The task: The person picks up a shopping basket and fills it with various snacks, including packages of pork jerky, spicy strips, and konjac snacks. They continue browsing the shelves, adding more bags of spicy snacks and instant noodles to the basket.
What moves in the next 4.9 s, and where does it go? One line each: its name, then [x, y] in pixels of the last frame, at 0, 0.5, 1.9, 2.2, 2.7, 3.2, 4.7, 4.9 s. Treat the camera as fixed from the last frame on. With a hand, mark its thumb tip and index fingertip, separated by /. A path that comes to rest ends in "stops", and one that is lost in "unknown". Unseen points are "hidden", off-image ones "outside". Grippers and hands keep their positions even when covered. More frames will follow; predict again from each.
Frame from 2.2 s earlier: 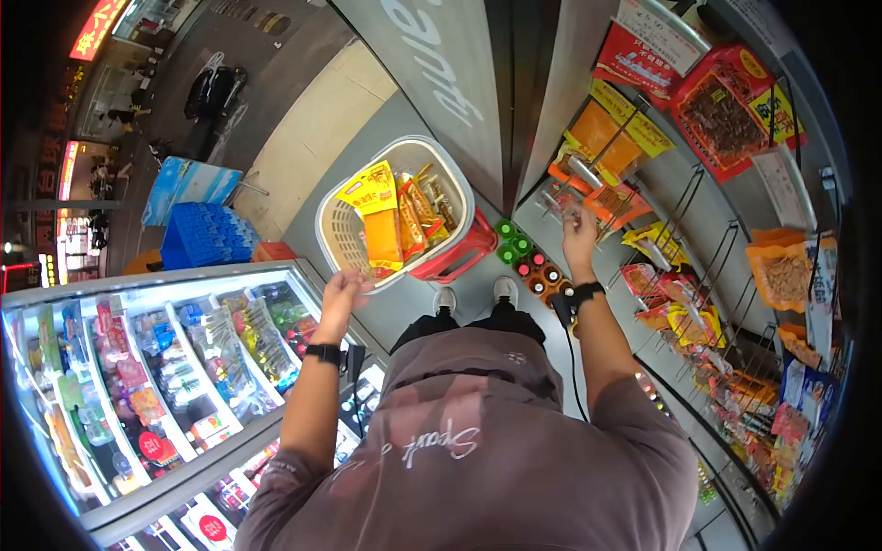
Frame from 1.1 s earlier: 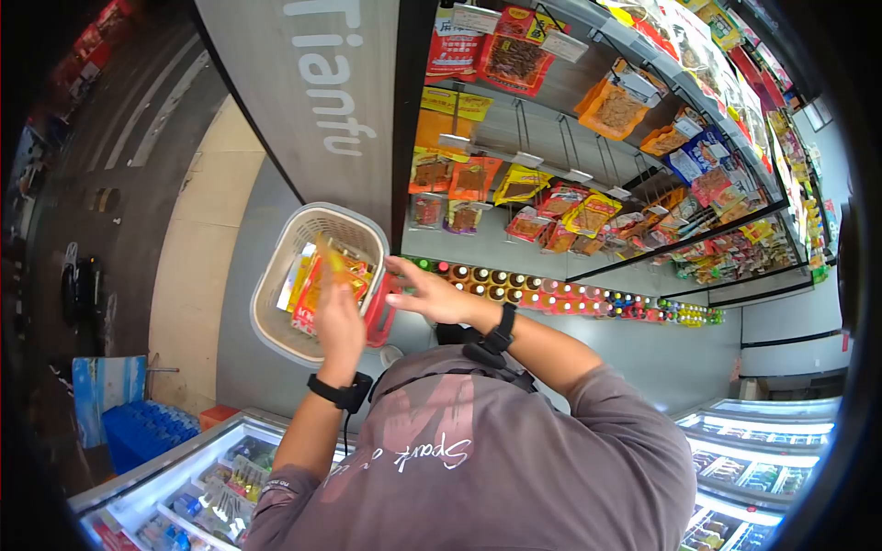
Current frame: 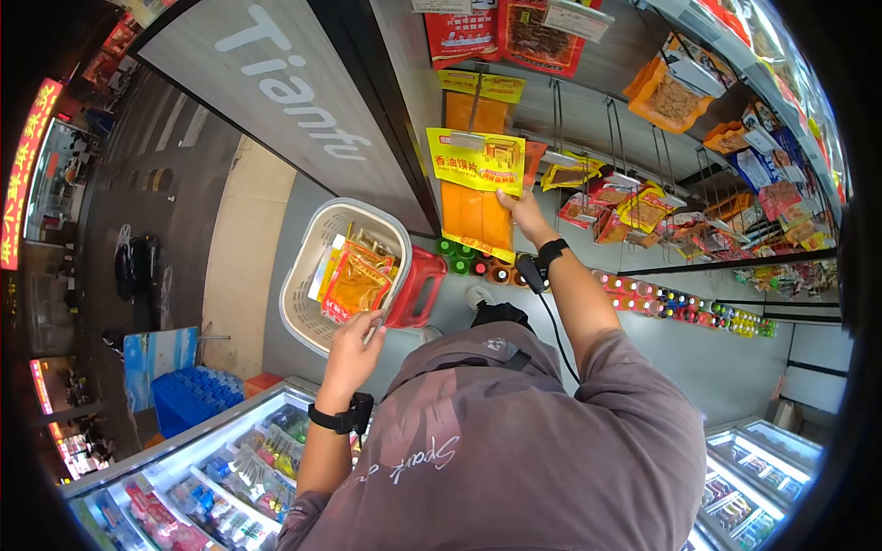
yellow-topped orange tofu sheet packet: [477, 193] [476, 164] [481, 114] stops
red spicy slice packet: [356, 285] [356, 285] [356, 285] [356, 285] [359, 287] [311, 277] [409, 297] [434, 277]
left hand: [382, 330]/[381, 313] [398, 322]/[395, 305] [365, 333]/[359, 324] [345, 321]/[329, 309] [342, 298]/[330, 288] [314, 313]/[311, 313] [410, 298]/[416, 284] [371, 299]/[310, 247]
right hand: [496, 193]/[494, 190] [497, 158]/[491, 159] [476, 157]/[483, 138] [484, 239]/[479, 236] [542, 323]/[540, 321] [445, 272]/[446, 268] [447, 283]/[440, 269] [475, 269]/[468, 244]

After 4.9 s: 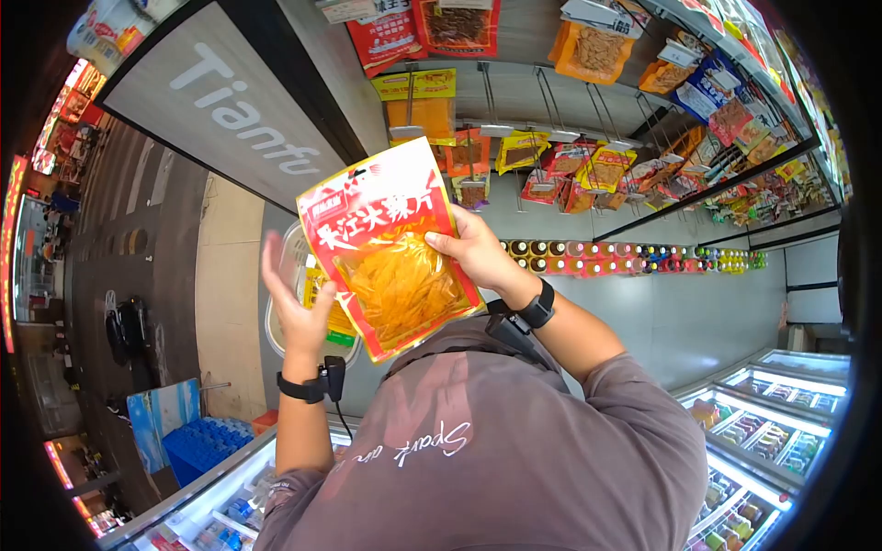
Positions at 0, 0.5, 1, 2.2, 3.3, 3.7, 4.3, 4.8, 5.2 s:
red spicy slice packet: [390, 251] [431, 269] [483, 232] [499, 153] [486, 87] stops
red spicy slice packet: hidden hidden [396, 283] [394, 279] [391, 277] [430, 246] [495, 183] [486, 166] [486, 141]
left hand: [333, 279]/[272, 241] [391, 275]/[388, 256] [377, 278]/[375, 261] [360, 281]/[355, 269] [357, 289]/[351, 281] [399, 255]/[397, 244] [391, 293]/[389, 281] [396, 282]/[395, 275] [389, 287]/[389, 281]
right hand: [426, 235]/[415, 214] [449, 243]/[442, 234] [508, 222]/[497, 209] [515, 162]/[512, 154] [502, 128]/[514, 129] [451, 223]/[435, 211] [509, 181]/[511, 169] [503, 161]/[505, 153] [502, 135]/[506, 133]

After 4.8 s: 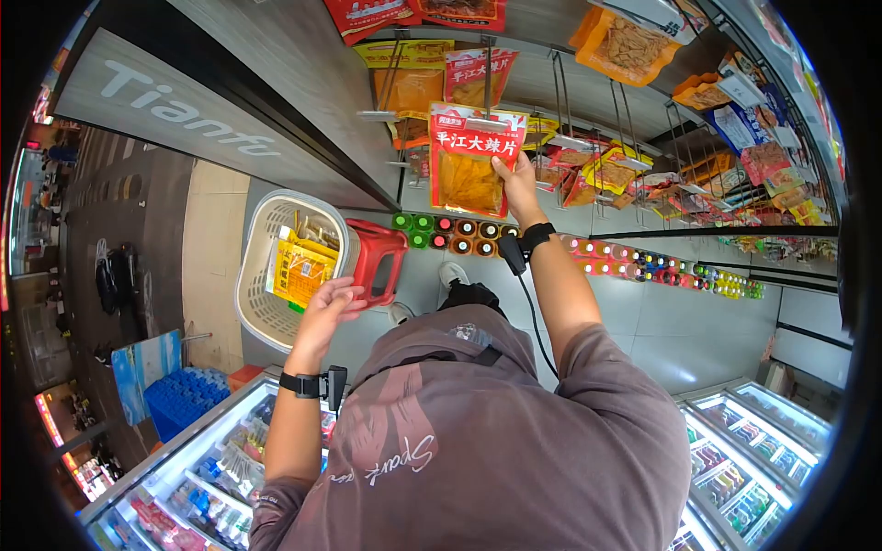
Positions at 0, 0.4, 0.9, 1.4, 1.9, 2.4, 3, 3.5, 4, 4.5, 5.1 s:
red spicy slice packet: [474, 160] [480, 128] [481, 89] [477, 85] stops
yellow classic spicy strip packet: hidden hidden hidden hidden hidden hidden hidden [397, 301] [570, 245] [569, 265] [540, 217]
yellow classic spicy strip packet: [300, 271] [300, 271] [300, 271] [300, 271] [300, 271] [300, 271] [265, 264] [362, 265] [503, 268] [499, 277] [441, 281]
left hand: [348, 292]/[352, 280] [342, 295]/[346, 285] [336, 309]/[340, 302] unknown
right hand: [494, 157]/[498, 147] [499, 125]/[504, 122] [502, 93]/[520, 96] [464, 114]/[462, 88] [458, 164]/[453, 152] [500, 312]/[498, 309] [432, 315]/[433, 305] [377, 329]/[382, 272] [532, 246]/[518, 229] [553, 254]/[528, 238] [565, 202]/[554, 193]

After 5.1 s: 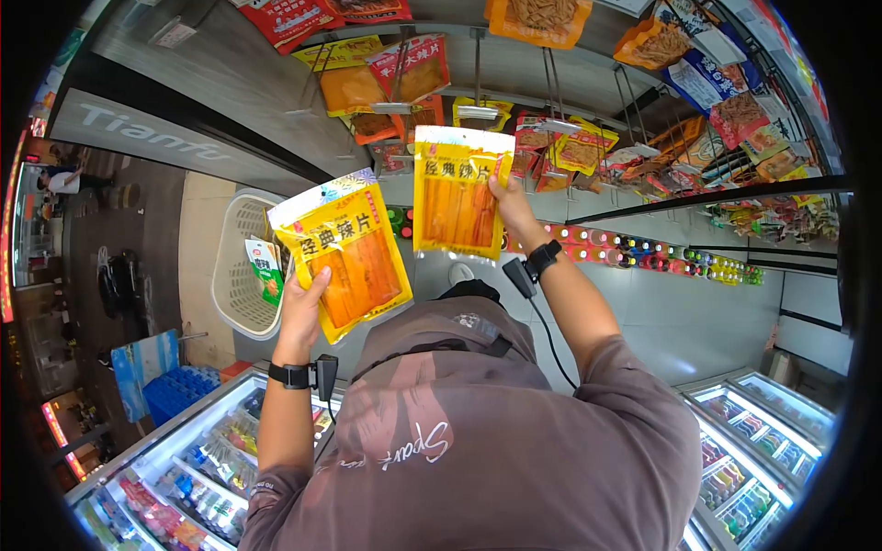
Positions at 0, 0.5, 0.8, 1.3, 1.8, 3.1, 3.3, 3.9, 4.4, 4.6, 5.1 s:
yellow classic spicy strip packet: [460, 193] [471, 159] [468, 145] [469, 154] [470, 127] [476, 66] [476, 66] [476, 66] [476, 66] [476, 66] hidden
yellow classic spicy strip packet: [343, 256] [342, 261] [340, 266] [332, 267] [331, 265] [458, 199] [481, 167] [475, 152] [470, 144] [472, 147] [478, 85]
left hand: [327, 270]/[327, 254] [329, 280]/[326, 262] [329, 284]/[326, 268] [320, 286]/[318, 272] [320, 283]/[317, 271] [374, 260]/[362, 240] [364, 279]/[362, 263] [359, 293]/[362, 283] [358, 285]/[361, 277] [355, 290]/[357, 281] [352, 295]/[353, 289]
right hand: [490, 176]/[481, 169] [500, 149]/[493, 142] [497, 130]/[491, 126] [497, 145]/[492, 148] [498, 119]/[498, 116] [478, 194]/[478, 180] [496, 168]/[497, 158] [495, 157]/[493, 150] [490, 142]/[492, 135] [494, 146]/[494, 139] [492, 86]/[500, 91]

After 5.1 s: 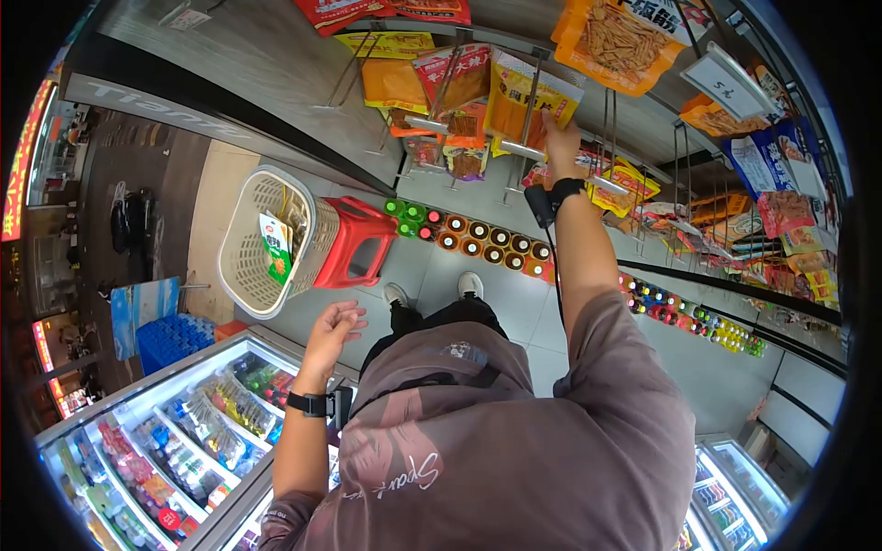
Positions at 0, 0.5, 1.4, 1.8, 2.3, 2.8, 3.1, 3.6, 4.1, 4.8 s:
green and white konjac snack pouch: [276, 248] [276, 248] [280, 251] [273, 264] [245, 291] [476, 477] [490, 484] [427, 396] [517, 314] [574, 236]
green and white konjac snack pouch: hidden hidden hidden hidden hidden hidden hidden [369, 346] [362, 293] [426, 312]
left hand: [354, 313]/[357, 304] [315, 314]/[319, 306] [280, 231]/[284, 221] [262, 247]/[264, 246] [226, 307]/[227, 303] [486, 505]/[472, 494] [515, 491]/[510, 473] [357, 358]/[399, 346] [341, 300]/[346, 284] [412, 336]/[408, 313]
right hand: [544, 112]/[551, 118] [527, 177]/[532, 176] [451, 353]/[459, 353] [425, 345]/[433, 346] [365, 362]/[372, 334] [491, 475]/[504, 460] [504, 487]/[515, 469] [458, 414]/[470, 387] [541, 326]/[542, 315] [585, 250]/[581, 242]

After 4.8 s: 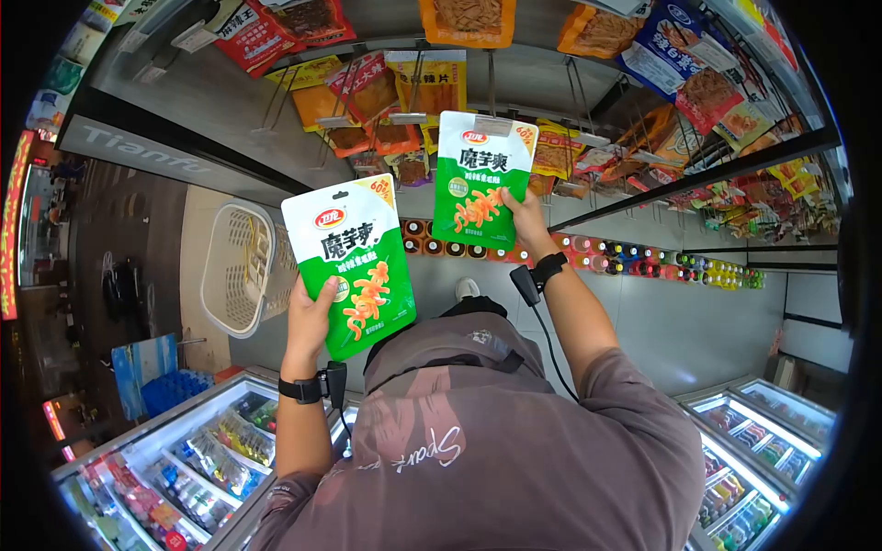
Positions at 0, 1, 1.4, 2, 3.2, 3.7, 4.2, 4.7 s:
green and white konjac snack pouch: [484, 180] [485, 90] [485, 90] [485, 90] hidden hidden hidden hidden
green and white konjac snack pouch: [350, 264] [348, 279] [416, 245] [489, 174] [488, 101] stops
left hand: [333, 279]/[331, 263] [337, 290]/[334, 279] [400, 257]/[398, 243] [375, 282]/[371, 266] [361, 299]/[360, 292] [298, 300]/[300, 294] [229, 281]/[232, 281] [273, 258]/[254, 271]
right hand: [501, 192]/[497, 187] [511, 129]/[517, 132] [445, 238]/[441, 216] [510, 177]/[513, 166] [512, 97]/[517, 100] [503, 189]/[500, 195] [500, 306]/[503, 308] [389, 301]/[397, 298]

